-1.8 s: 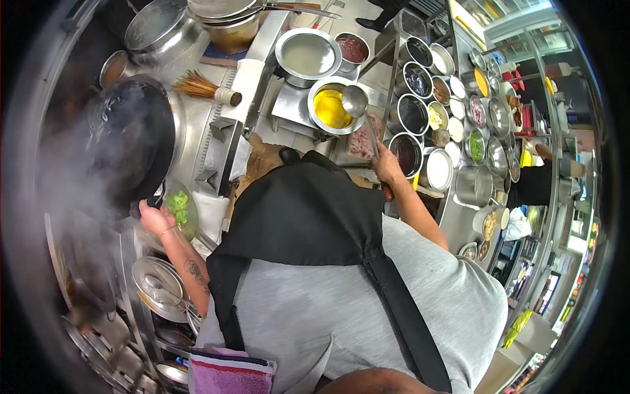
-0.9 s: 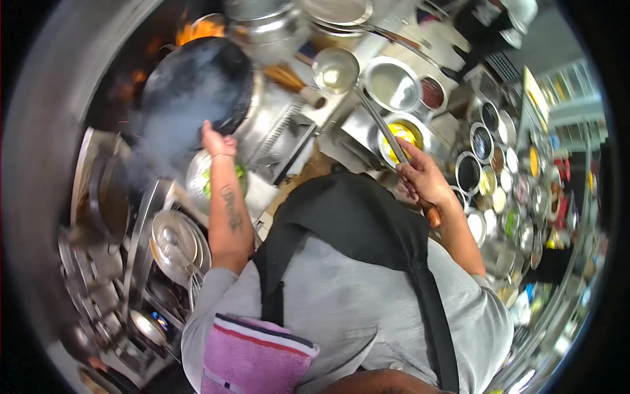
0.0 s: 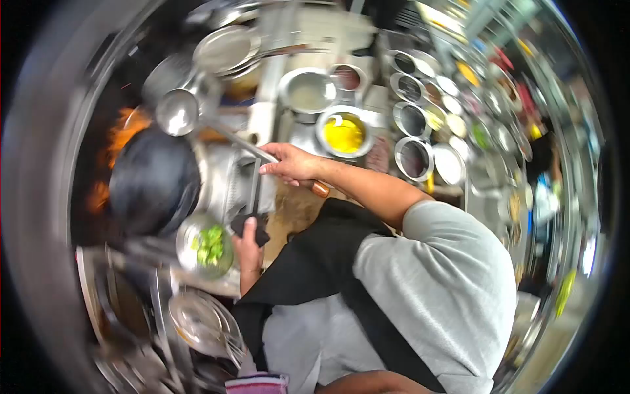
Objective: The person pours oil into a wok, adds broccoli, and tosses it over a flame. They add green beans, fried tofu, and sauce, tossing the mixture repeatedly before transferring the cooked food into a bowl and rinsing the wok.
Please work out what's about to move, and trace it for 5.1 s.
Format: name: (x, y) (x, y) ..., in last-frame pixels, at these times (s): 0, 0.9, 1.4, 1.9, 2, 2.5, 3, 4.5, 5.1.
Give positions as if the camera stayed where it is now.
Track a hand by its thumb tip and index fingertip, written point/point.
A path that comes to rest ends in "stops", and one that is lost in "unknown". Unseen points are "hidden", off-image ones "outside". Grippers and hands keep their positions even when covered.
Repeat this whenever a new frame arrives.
long steel ladle with wooden grip: (224, 134) (517, 203) (513, 213) (515, 212) (511, 210) (352, 156) (198, 176) (477, 195) (476, 201)
small black cloth: (251, 228) (396, 187) (399, 194) (390, 204) (379, 206) (301, 224) (184, 196) (447, 186) (445, 186)
left hand: (250, 219)/(254, 220) (403, 180)/(398, 188) (406, 186)/(400, 195) (397, 197)/(392, 208) (388, 198)/(382, 208) (307, 217)/(306, 227) (190, 194)/(177, 189) (452, 194)/(445, 175) (449, 194)/(442, 176)
right hand: (264, 168)/(256, 157) (507, 231)/(517, 218) (512, 232)/(511, 223) (517, 243)/(516, 231) (515, 247)/(514, 233) (413, 210)/(398, 184) (231, 191)/(218, 173) (472, 239)/(481, 219) (472, 244)/(481, 225)

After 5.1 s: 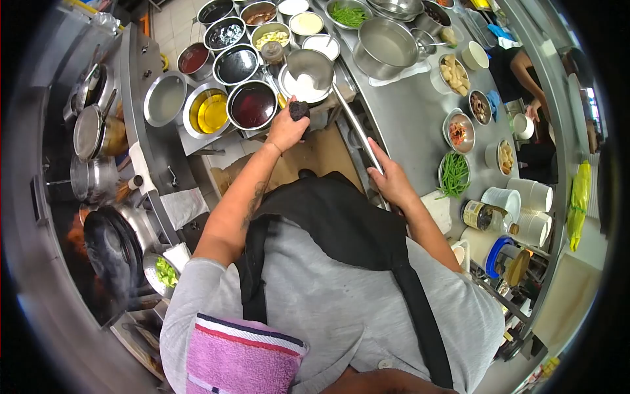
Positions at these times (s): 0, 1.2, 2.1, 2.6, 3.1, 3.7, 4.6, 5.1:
long steel ladle with wooden grip: (345, 108) (112, 228) (104, 243) (102, 250) (100, 241) (97, 232) (93, 245) (104, 240)
perforated steel strainer: (162, 274) (162, 274) (162, 274) (162, 274) (155, 294) (104, 291) (144, 292) (144, 292)
small black cloth: (299, 111) (169, 251) (175, 307) (187, 301) (175, 297) (124, 280) (130, 272) (121, 261)
broccoli florets: (166, 273) (166, 273) (166, 273) (166, 273) (152, 293) (95, 263) (91, 267) (96, 264)
left hand: (305, 120)/(293, 100) (166, 248)/(170, 242) (169, 306)/(171, 301) (182, 300)/(182, 295) (170, 294)/(172, 289) (125, 277)/(124, 286) (123, 277)/(127, 266) (118, 263)/(119, 260)
right hand: (371, 169)/(373, 137) (131, 221)/(127, 211) (113, 233)/(104, 232) (111, 239)/(108, 237) (107, 233)/(103, 234) (109, 217)/(100, 220) (102, 223)/(94, 233) (110, 208)/(100, 220)

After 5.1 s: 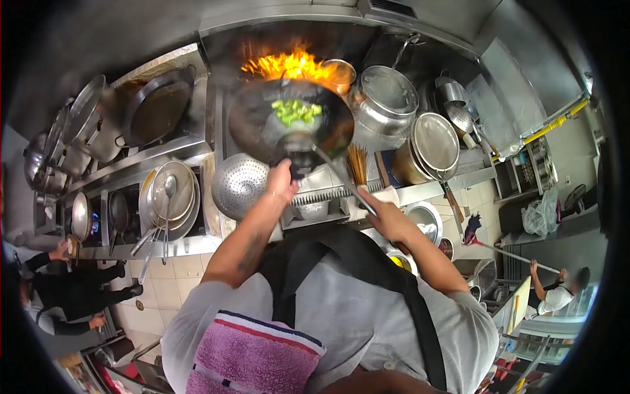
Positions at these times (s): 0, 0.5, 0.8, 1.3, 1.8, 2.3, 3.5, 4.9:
black wok: (291, 120) (287, 140) (292, 117) (291, 122) (290, 129) (295, 133) (293, 128) (293, 114)
long steel ladle with wooden grip: (333, 169) (330, 144) (331, 146) (331, 146) (331, 144) (373, 158) (328, 144) outside
small black cloth: (290, 167) (288, 212) (286, 165) (284, 180) (281, 191) (288, 185) (276, 181) (347, 309)
broccoli florets: (296, 112) (302, 91) (303, 113) (299, 110) (305, 100) (303, 109) (293, 118) outside
left hand: (289, 160)/(292, 163) (287, 199)/(292, 199) (286, 158)/(289, 162) (285, 171)/(288, 173) (288, 183)/(293, 182) (298, 184)/(289, 177) (287, 182)/(289, 180) (362, 301)/(354, 310)
right hand: (371, 216)/(361, 187) (364, 192)/(356, 165) (366, 187)/(354, 163) (363, 186)/(353, 161) (362, 191)/(355, 163) (387, 189)/(385, 171) (349, 161)/(344, 153) outside

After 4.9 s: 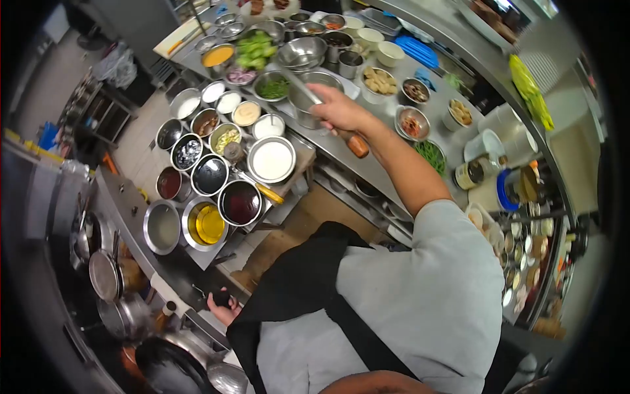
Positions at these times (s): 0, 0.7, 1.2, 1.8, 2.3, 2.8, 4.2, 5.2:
black wok: (172, 368) (172, 368) (172, 368) (172, 368) (174, 375) (174, 376) (169, 380) (170, 382)
long steel ladle with wooden grip: (295, 85) (226, 111) (102, 328) (114, 352) (135, 373) (115, 353) (104, 327) (135, 376)
small black cloth: (222, 297) (231, 333) (225, 387) (230, 393) (184, 368) (183, 371) (196, 390) (187, 376)
broccoli florets: (255, 50) (273, 77) stops
left hand: (205, 293)/(219, 290) (221, 332)/(227, 328) (219, 386)/(221, 383) outside/(227, 392) (178, 376)/(181, 369) (182, 375)/(182, 372) (191, 386)/(196, 387) (181, 375)/(183, 372)
right hand: (312, 112)/(306, 88) (255, 135)/(246, 130) (116, 315)/(106, 308) (113, 336)/(113, 336) (137, 356)/(135, 354) (127, 332)/(117, 333) (110, 319)/(109, 317) (144, 356)/(139, 353)

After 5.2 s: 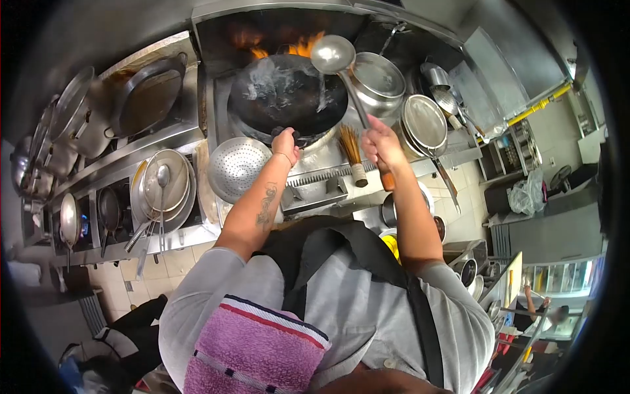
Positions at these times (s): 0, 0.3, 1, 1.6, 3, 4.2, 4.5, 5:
long steel ladle with wooden grip: (353, 98) (369, 114) (419, 256) (402, 275) (376, 196) (376, 196) (376, 196) (323, 127)
small black cloth: (286, 134) (280, 144) (258, 142) (256, 142) (298, 214) (386, 362) (367, 287) hidden
small steel bowl: hidden hidden hidden outside outside (383, 393) (386, 309) (268, 108)
sliced red chili and ginger strips: hidden hidden hidden hidden outside outside (385, 305) (250, 111)
left hand: (292, 128)/(294, 134) (280, 133)/(282, 137) (270, 148)/(266, 141) (270, 147)/(256, 139) (305, 200)/(307, 207) (396, 363)/(394, 359) (372, 304)/(375, 294) (258, 116)/(245, 112)
right hand: (362, 139)/(362, 124) (382, 173)/(385, 158) (404, 289)/(416, 276) (385, 299)/(395, 290) (373, 260)/(376, 253) outside (387, 324)/(380, 328) (334, 165)/(342, 146)

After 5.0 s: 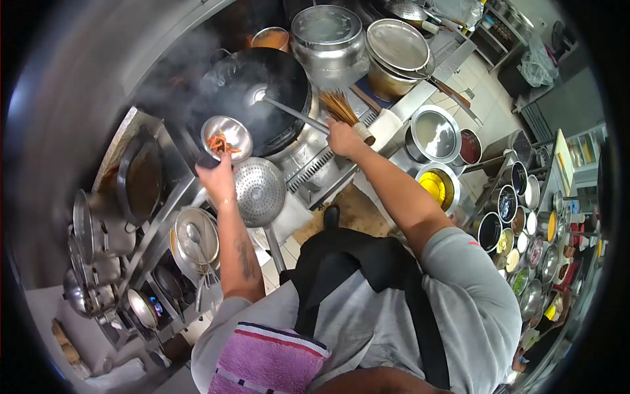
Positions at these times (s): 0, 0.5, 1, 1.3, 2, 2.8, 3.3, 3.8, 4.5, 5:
long steel ladle with wooden grip: (295, 114) (307, 116) (469, 270) (486, 338) (479, 324) (456, 274) (396, 170) (498, 284) (496, 291) (414, 196)
small black cloth: hidden hidden hidden hidden (437, 308) (355, 267) (336, 228) (366, 253) (365, 264) (316, 204)
small steel bowl: (226, 139) (246, 93) (390, 189) (462, 323) (474, 349) (474, 349) (474, 349) (474, 349) hidden hidden
sliced red chili and ginger strips: (220, 145) (260, 107) stops
left hand: (225, 149)/(213, 151) (232, 96)/(230, 90) (354, 183)/(353, 175) (453, 308)/(452, 305) (436, 318)/(435, 303) (366, 268)/(359, 268) (351, 235)/(340, 229) (377, 254)/(372, 253) (377, 265)/(370, 264) (320, 208)/(314, 191)
right hand: (329, 142)/(327, 119) (326, 161)/(321, 153) (441, 304)/(437, 294) (451, 357)/(451, 351) (448, 348)/(465, 336) (444, 313)/(452, 286) (398, 225)/(407, 191) (474, 305)/(489, 294) (474, 312)/(484, 297) (414, 244)/(420, 215)

